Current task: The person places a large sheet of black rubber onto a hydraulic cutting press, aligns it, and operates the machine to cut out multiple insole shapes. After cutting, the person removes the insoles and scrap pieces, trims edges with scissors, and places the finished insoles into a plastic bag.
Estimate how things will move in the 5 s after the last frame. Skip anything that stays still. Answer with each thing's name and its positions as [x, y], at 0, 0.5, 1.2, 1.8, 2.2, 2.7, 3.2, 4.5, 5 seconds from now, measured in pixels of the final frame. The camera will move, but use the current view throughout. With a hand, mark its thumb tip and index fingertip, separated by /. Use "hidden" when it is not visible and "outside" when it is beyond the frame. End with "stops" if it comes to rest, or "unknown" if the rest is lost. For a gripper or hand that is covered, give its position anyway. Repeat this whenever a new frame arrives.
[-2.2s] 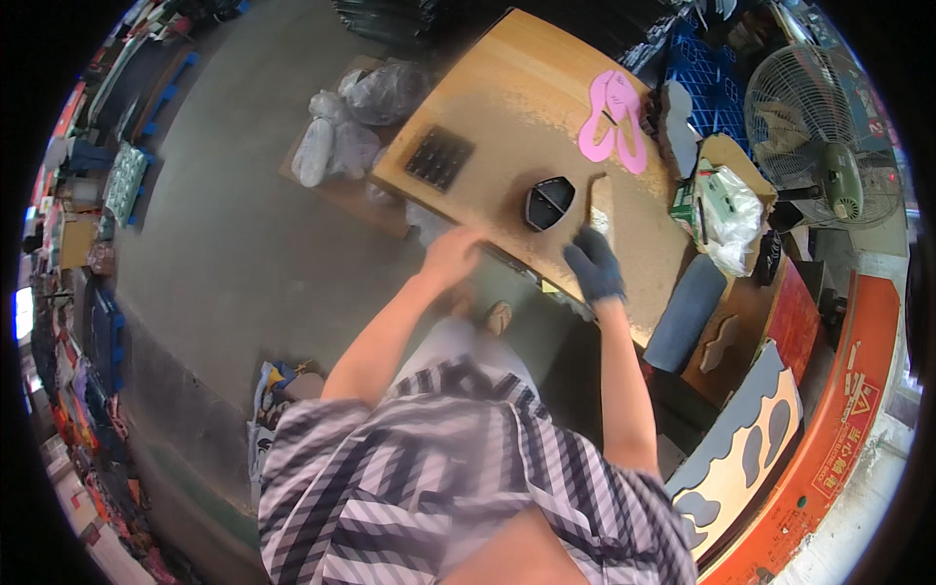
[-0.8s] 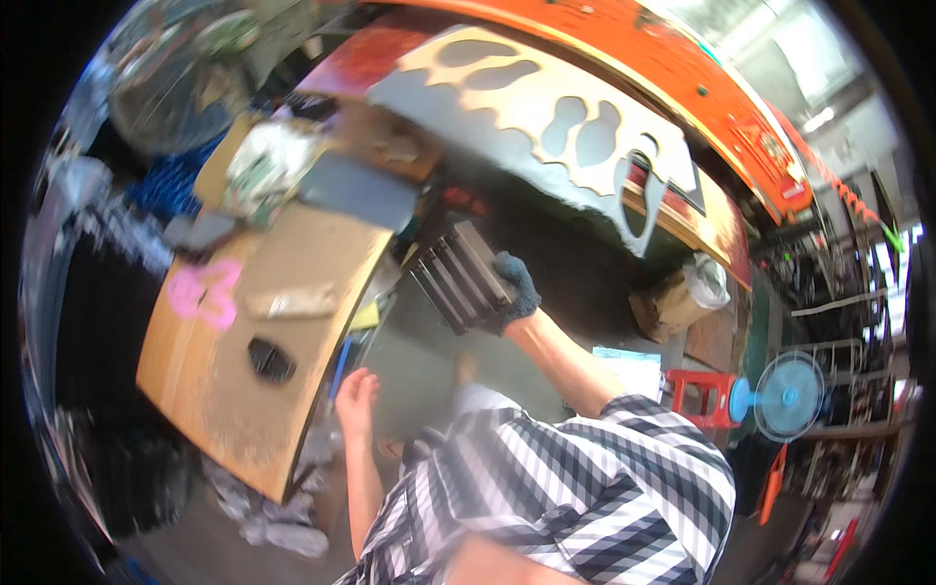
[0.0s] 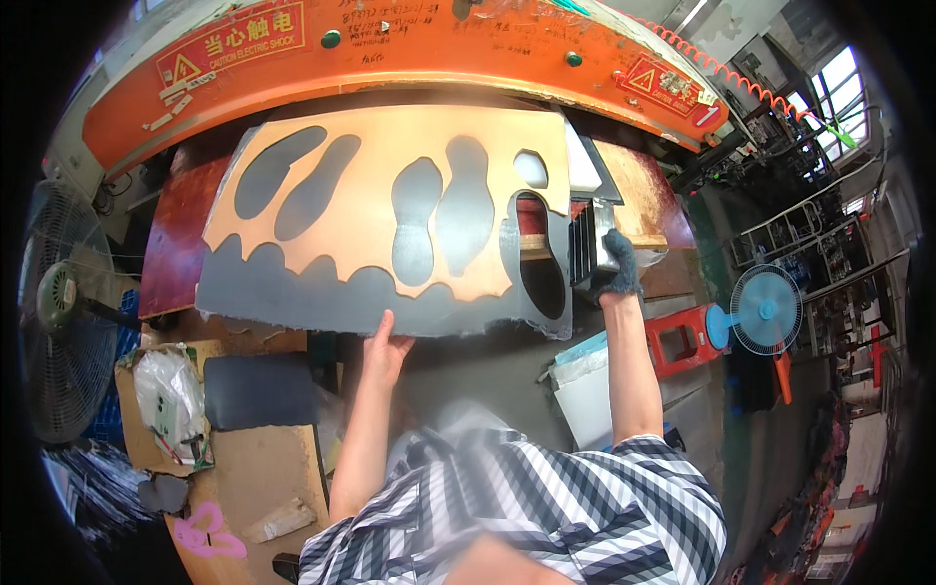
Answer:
rectangular metal cutting die: [591, 246] [556, 156] [519, 143] [520, 151] [573, 145] [555, 161] [520, 138] [531, 136] [529, 135]
stacked orange and dark gray rubber sheets with cutouts: [388, 219] [383, 236] [383, 249] [384, 252] [391, 242] [393, 242] [391, 244] [398, 222] [395, 222]
left hand: [389, 311]/[395, 308] [387, 331]/[382, 329] [381, 362]/[370, 356] [369, 348]/[357, 343] [342, 362]/[339, 354] [355, 345]/[343, 342] [353, 344]/[338, 340] [334, 294]/[325, 290] [330, 289]/[324, 286]
right hand: [611, 234]/[596, 221] [555, 139]/[550, 138] [510, 139]/[534, 129] [512, 148]/[531, 141] [571, 124]/[569, 130] [551, 154]/[566, 151] [510, 127]/[528, 124] [537, 156]/[548, 144] [530, 156]/[543, 151]

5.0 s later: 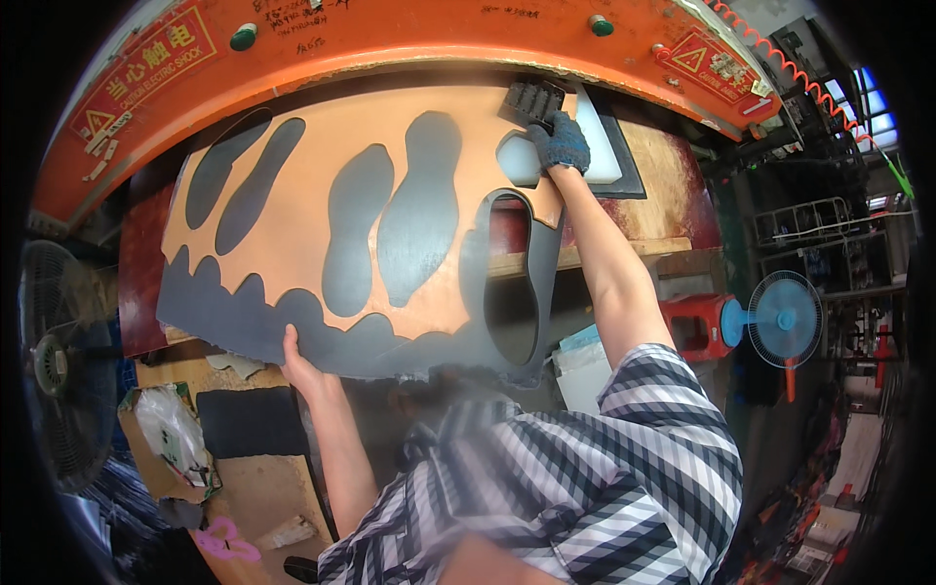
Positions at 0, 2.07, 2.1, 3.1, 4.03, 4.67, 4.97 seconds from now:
stacked orange and dark gray rubber sheets with cutouts: [358, 231] [341, 159] [341, 159] [354, 160] stops
worn red wooden sliding press board: [655, 202] [604, 126] [596, 134] [596, 134] [621, 139] [643, 133] [643, 133]
left hand: [290, 326]/[286, 317] [262, 196]/[273, 195] [264, 196]/[276, 195] [302, 217]/[305, 216] [327, 241]/[331, 239] [333, 246]/[342, 239] [332, 237]/[348, 234]
right hand: [533, 130]/[550, 122] [562, 150]/[563, 150] [557, 163]/[560, 158] [596, 69]/[590, 71] [557, 153]/[558, 155] [596, 26]/[592, 29] [563, 110]/[561, 117]

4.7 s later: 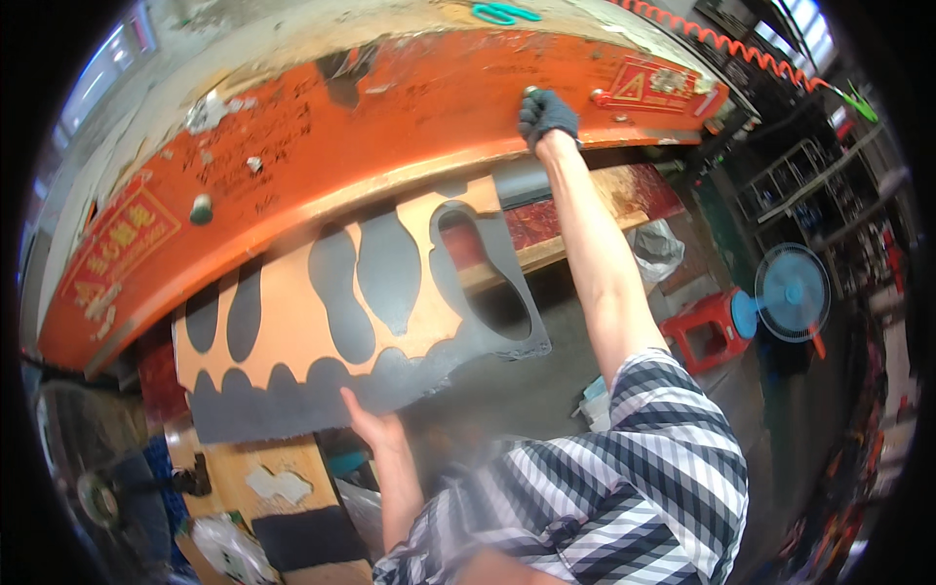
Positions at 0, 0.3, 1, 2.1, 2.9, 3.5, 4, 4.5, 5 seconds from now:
stacked orange and dark gray rubber sheets with cutouts: [344, 307] [343, 303] [362, 303] [366, 289] [370, 296] [338, 357] [344, 365] [353, 362] [377, 346]
worn red wooden sliding press board: [607, 205] [607, 205] [607, 205] [585, 186] [581, 195] [597, 246] stops
left hand: [341, 389]/[347, 376] [338, 384]/[352, 372] [358, 388]/[364, 380] [379, 344]/[388, 340] [366, 364]/[366, 357] [295, 465]/[299, 456] [318, 479]/[319, 471] [318, 511]/[302, 515] [459, 267]/[436, 209]
right hand: [528, 91]/[525, 96] [520, 193]/[519, 199] [494, 201]/[507, 198] [543, 229]/[543, 227] [529, 233]/[529, 238] [501, 387]/[499, 377] [490, 226]/[477, 229] [487, 251]/[465, 247] [487, 248]/[453, 229]

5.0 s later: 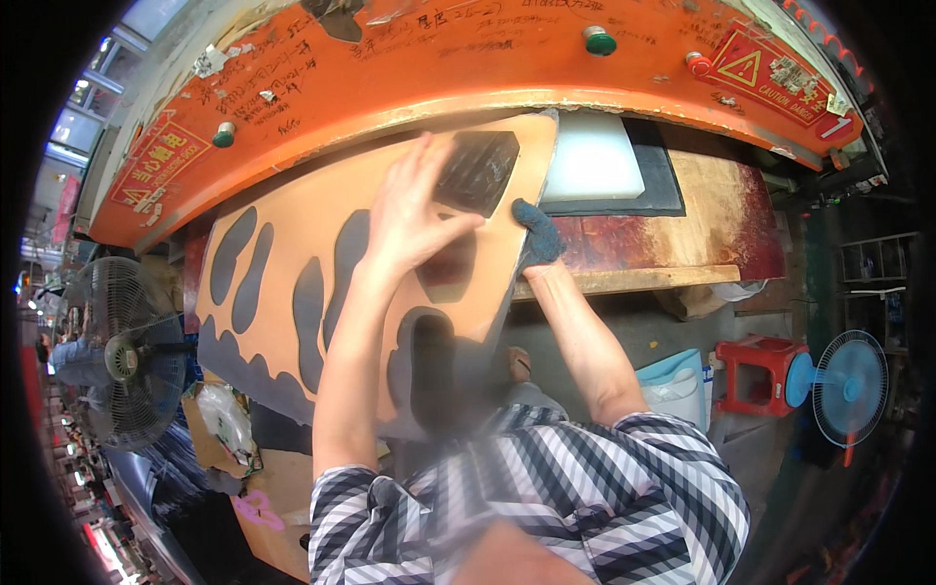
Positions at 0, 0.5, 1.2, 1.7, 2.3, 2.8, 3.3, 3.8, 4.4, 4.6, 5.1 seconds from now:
rectangular metal cutting die: [475, 173] [474, 165] [349, 223] [315, 251] [280, 560] [310, 557] stops
stacked orange and dark gray rubber sheets with cutouts: [366, 278] [374, 270] [363, 299] [357, 301] [386, 240] [375, 254] [358, 315] [364, 321] [399, 347] [409, 343] [412, 346]
left hand: [467, 217]/[449, 149] [453, 195]/[449, 159] [327, 238]/[334, 239] [318, 265]/[306, 254] [293, 553]/[282, 558] [323, 558]/[310, 560] [312, 502]/[305, 499] [292, 405]/[297, 394] [343, 425]/[342, 414] [345, 425]/[345, 411] [343, 422]/[347, 407]
right hand: [510, 203]/[485, 172] [503, 193]/[483, 172] [508, 206]/[498, 201] [515, 202]/[509, 195] [547, 158]/[543, 157] [557, 197]/[558, 193] [521, 282]/[523, 266] [533, 245]/[527, 238] [630, 313]/[630, 296] [633, 328]/[640, 317] [646, 304]/[645, 298]

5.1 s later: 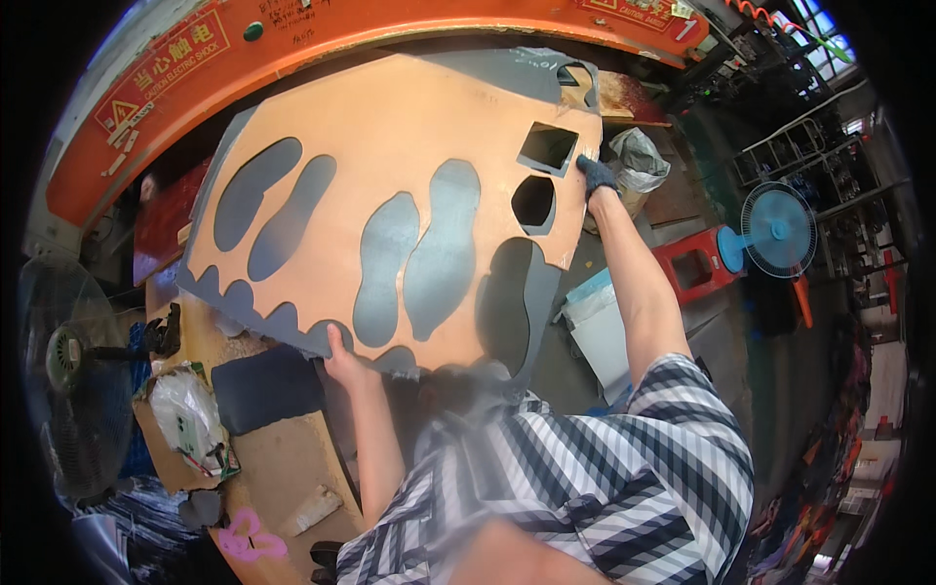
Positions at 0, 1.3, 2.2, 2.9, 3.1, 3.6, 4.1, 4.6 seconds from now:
stacked orange and dark gray rubber sheets with cutouts: [395, 219] [382, 150] [394, 162] [391, 155] [393, 154] [392, 154] [396, 155] [413, 144]
teal-handled scissors: hidden outside hidden outside outside outside [585, 146] [514, 242]
left hand: [332, 325]/[331, 316] [423, 230]/[434, 232] [447, 228]/[450, 228] [455, 219]/[455, 219] [453, 216]/[455, 217] [454, 217]/[454, 217] [444, 204]/[447, 210] [444, 192]/[447, 200]
right hand: [577, 155]/[574, 157] outside unknown

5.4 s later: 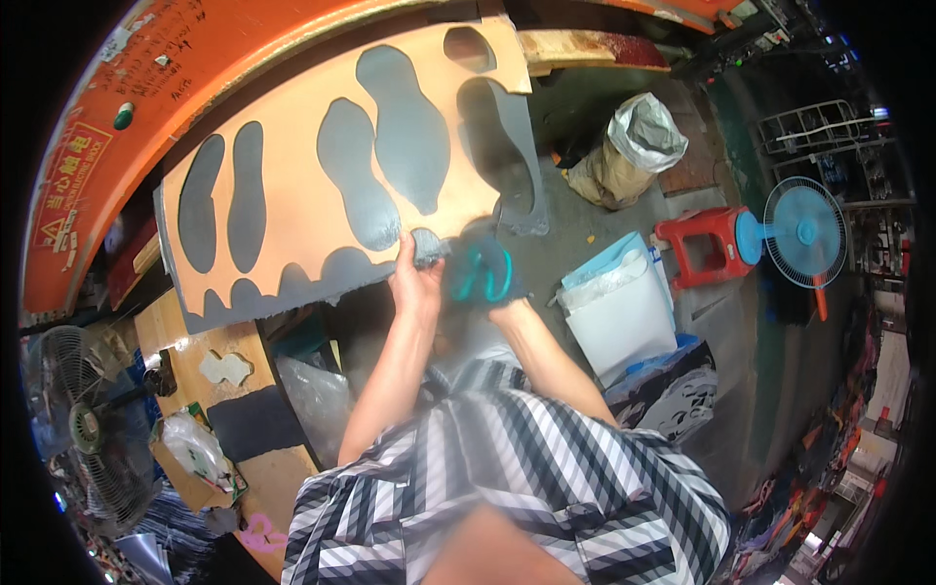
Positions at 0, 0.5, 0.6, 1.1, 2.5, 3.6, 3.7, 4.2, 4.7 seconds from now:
stacked orange and dark gray rubber sheets with cutouts: [344, 173] [338, 169] [337, 170] [336, 169] [328, 197] [321, 191] [318, 204] [311, 216] [316, 189]
teal-handled scissors: [483, 263] [507, 239] [501, 194] [477, 161] [467, 126] [455, 113] [465, 107] [539, 118] [534, 85]
left hand: [401, 233]/[414, 235] [382, 251]/[395, 252] [382, 252]/[395, 253] [377, 267]/[390, 268] [332, 326]/[342, 323] [321, 339]/[328, 341] [314, 351]/[321, 347] [285, 361]/[287, 358] [477, 153]/[453, 148]
right hand: [477, 240]/[470, 252] [487, 232]/[486, 231] [480, 205]/[480, 205] [462, 123]/[463, 129] [452, 112]/[455, 129] [434, 98]/[438, 107] [458, 87]/[455, 99] [523, 126]/[527, 128] [557, 81]/[550, 78]

